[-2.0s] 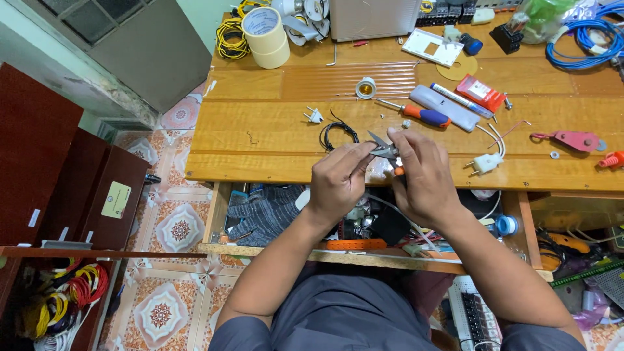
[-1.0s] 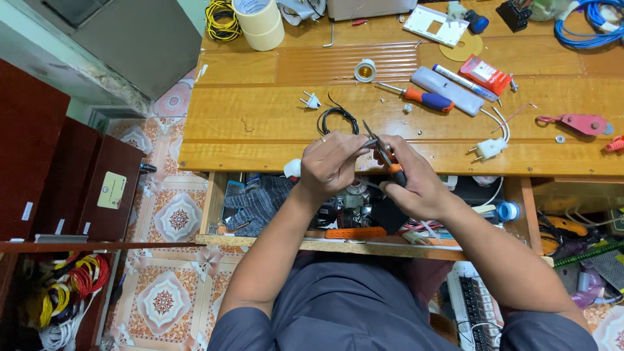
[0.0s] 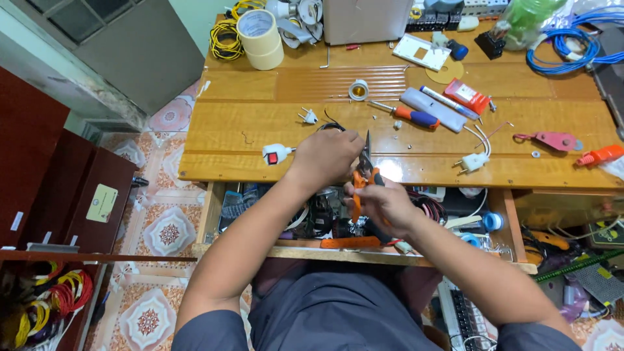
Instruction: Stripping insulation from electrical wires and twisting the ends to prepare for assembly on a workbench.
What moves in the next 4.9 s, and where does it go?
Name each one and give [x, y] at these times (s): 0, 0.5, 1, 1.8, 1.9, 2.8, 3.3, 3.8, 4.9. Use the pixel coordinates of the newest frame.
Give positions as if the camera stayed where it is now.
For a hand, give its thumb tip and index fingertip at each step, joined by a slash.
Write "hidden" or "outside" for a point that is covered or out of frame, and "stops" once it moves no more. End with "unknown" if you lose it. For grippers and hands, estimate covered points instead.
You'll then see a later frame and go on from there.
orange-handled wire snips: [365, 175] [360, 191] [359, 191] [362, 187] [362, 191] [355, 188] [363, 176] [367, 182] [364, 188]
white red-switch plug with flexible metal neck and wires: [278, 153] [301, 136] [301, 136] [277, 155] [281, 155] [280, 148] [278, 175] [284, 177] [283, 188]
left hand: [348, 163]/[351, 150] [356, 155]/[352, 164] [360, 154]/[353, 165] [352, 160]/[357, 160] [354, 161]/[358, 163] [350, 163]/[351, 161] [343, 158]/[355, 153] [359, 168]/[359, 163] [352, 171]/[355, 167]
right hand: [356, 192]/[351, 179] [346, 206]/[349, 194] [349, 205]/[349, 194] [347, 209]/[346, 195] [347, 211]/[343, 196] [338, 210]/[338, 193] [347, 203]/[347, 187] [364, 222]/[342, 182] [356, 220]/[349, 164]

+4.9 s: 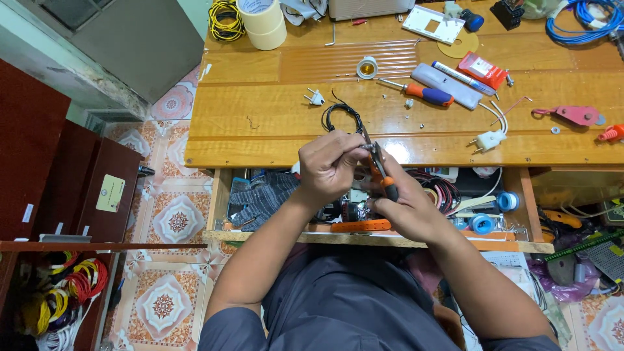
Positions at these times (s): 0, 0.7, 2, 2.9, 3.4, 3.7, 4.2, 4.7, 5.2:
orange-handled wire snips: [379, 167] [376, 164] [375, 163] [365, 171] [361, 173] [366, 169] [382, 157] [389, 157] [384, 166]
white red-switch plug with flexible metal neck and wires: [296, 170] [272, 159] [296, 153] [277, 141] [284, 134] [288, 159] [297, 170] [286, 132] [260, 141]
left hand: [368, 149]/[371, 145] [364, 142]/[364, 139] [371, 139]/[369, 138] [356, 149]/[356, 146] [353, 147]/[354, 146] [364, 139]/[361, 139] [374, 145]/[371, 141] [374, 167]/[369, 167] [358, 164]/[372, 158]
right hand: [372, 200]/[362, 143] [363, 191]/[368, 151] [362, 191]/[361, 175] [348, 180]/[346, 176] [347, 193]/[346, 180] [350, 195]/[352, 176] [375, 175]/[378, 134] [394, 154]/[398, 115] [375, 171]/[378, 155]

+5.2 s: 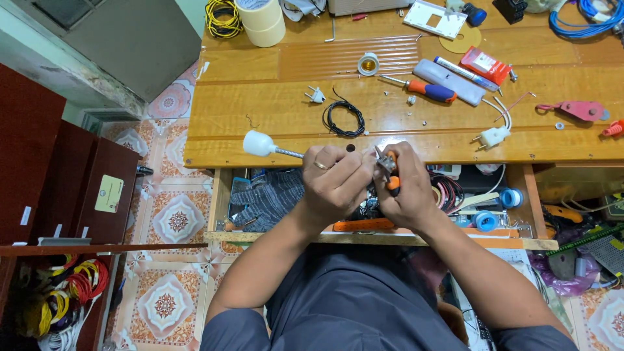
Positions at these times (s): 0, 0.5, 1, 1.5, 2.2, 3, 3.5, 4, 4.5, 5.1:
orange-handled wire snips: [388, 167] [375, 176] [373, 163] [363, 168] [371, 156] [389, 143] [403, 147] [396, 144] [382, 137] [377, 144]
white red-switch plug with flexible metal neck and wires: [261, 144] [291, 139] [280, 154] [270, 129] [291, 144] [348, 143] [362, 159] [361, 141] [307, 172] [291, 169]
left hand: [363, 167]/[377, 159] [370, 162]/[364, 155] [367, 134]/[356, 137] [355, 141]/[356, 141] [374, 124]/[359, 131] [371, 137]/[368, 148] [381, 149]/[379, 168] [380, 130]/[388, 139] [367, 110]/[370, 123] [367, 121]/[362, 129]
right hand: [379, 171]/[382, 156] [362, 201]/[355, 178] [361, 191]/[359, 174] [352, 182]/[348, 171] [358, 183]/[356, 162] [393, 165]/[386, 125] [405, 151]/[401, 110] [394, 157]/[393, 126] [381, 164]/[381, 139] [371, 177]/[370, 153]

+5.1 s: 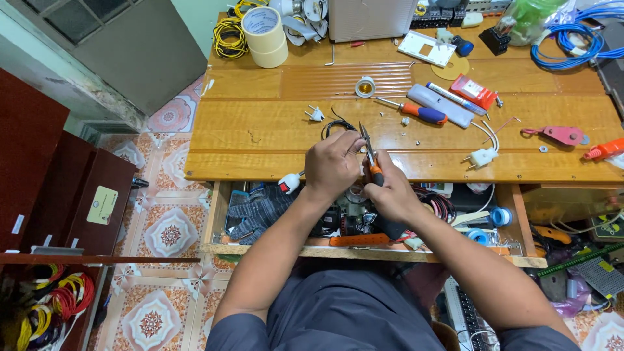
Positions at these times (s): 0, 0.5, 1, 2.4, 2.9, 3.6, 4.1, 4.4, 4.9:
orange-handled wire snips: [372, 162] [372, 167] [371, 169] [383, 134] [379, 135] [377, 140] [383, 134] [398, 132] [396, 135]
white red-switch plug with flexible metal neck and wires: [291, 182] [287, 179] [281, 179] [296, 156] [292, 152] [295, 159] [313, 170] stops
left hand: [364, 139]/[359, 147] [359, 141]/[357, 144] [353, 149]/[359, 148] [363, 121]/[362, 126] [368, 123]/[362, 121] [368, 126]/[360, 126] [379, 130]/[378, 133] [396, 123]/[388, 117] [391, 125]/[391, 122]
right hand: [367, 193]/[366, 170] [367, 194]/[360, 174] [362, 200]/[361, 184] [383, 162]/[366, 143] [387, 156]/[372, 114] [378, 157]/[375, 126] [385, 146]/[376, 118] [381, 138]/[387, 142] [392, 152]/[384, 146]

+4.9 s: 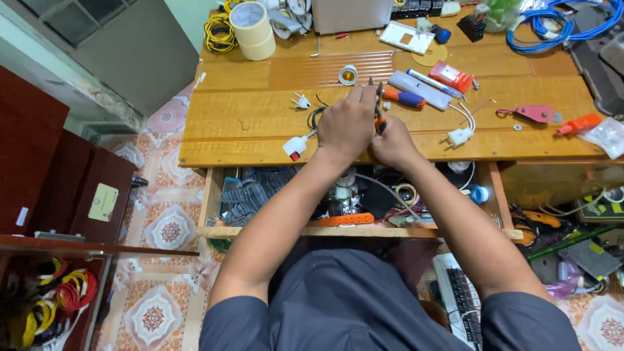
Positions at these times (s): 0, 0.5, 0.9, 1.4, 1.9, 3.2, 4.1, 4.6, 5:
orange-handled wire snips: [378, 118] [407, 108] [386, 106] [375, 127] [370, 130] [377, 141] [368, 143] stops
white red-switch plug with flexible metal neck and wires: [295, 146] [295, 136] [302, 110] [282, 133] [287, 145] [283, 154] [328, 131] [319, 203] [316, 197]
left hand: [368, 104]/[368, 102] [372, 110]/[374, 105] [346, 126]/[349, 119] [345, 115]/[343, 111] [346, 120]/[347, 117] [345, 124]/[350, 121] [338, 122]/[348, 124] [333, 122]/[348, 130] [329, 121]/[342, 125]
right hand: [375, 135]/[367, 130] [379, 113]/[383, 109] [379, 118]/[368, 94] [380, 140]/[371, 105] [377, 134]/[369, 107] [369, 146]/[370, 128] [356, 153]/[351, 142] [357, 157]/[354, 151] [355, 151]/[347, 129]

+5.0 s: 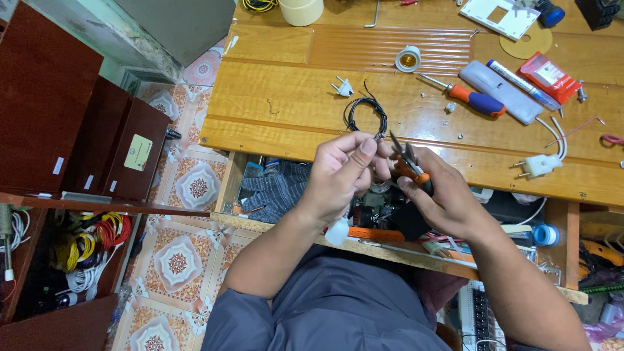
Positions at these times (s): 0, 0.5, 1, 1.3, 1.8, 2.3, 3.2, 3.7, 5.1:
orange-handled wire snips: [412, 168] [416, 165] [408, 169] [396, 166] [393, 181] [393, 191] [395, 194] [398, 206] [380, 185]
white red-switch plug with flexible metal neck and wires: [338, 230] [376, 161] [387, 157] [303, 189] [304, 174] [300, 187] [301, 201] [295, 219] [292, 128]
left hand: [371, 139]/[387, 145] [397, 149]/[411, 157] [393, 146]/[399, 152] [384, 141]/[380, 142] [379, 155]/[382, 151] [382, 161]/[381, 160] [380, 172]/[379, 173] [378, 198]/[375, 199] [372, 152]/[373, 154]
right hand: [398, 177]/[392, 146] [404, 174]/[407, 133] [392, 187]/[391, 153] [382, 184]/[382, 173] [375, 195]/[376, 183] [376, 201]/[377, 190] [387, 214]/[389, 179] [393, 226]/[394, 180] [358, 189]/[361, 187]

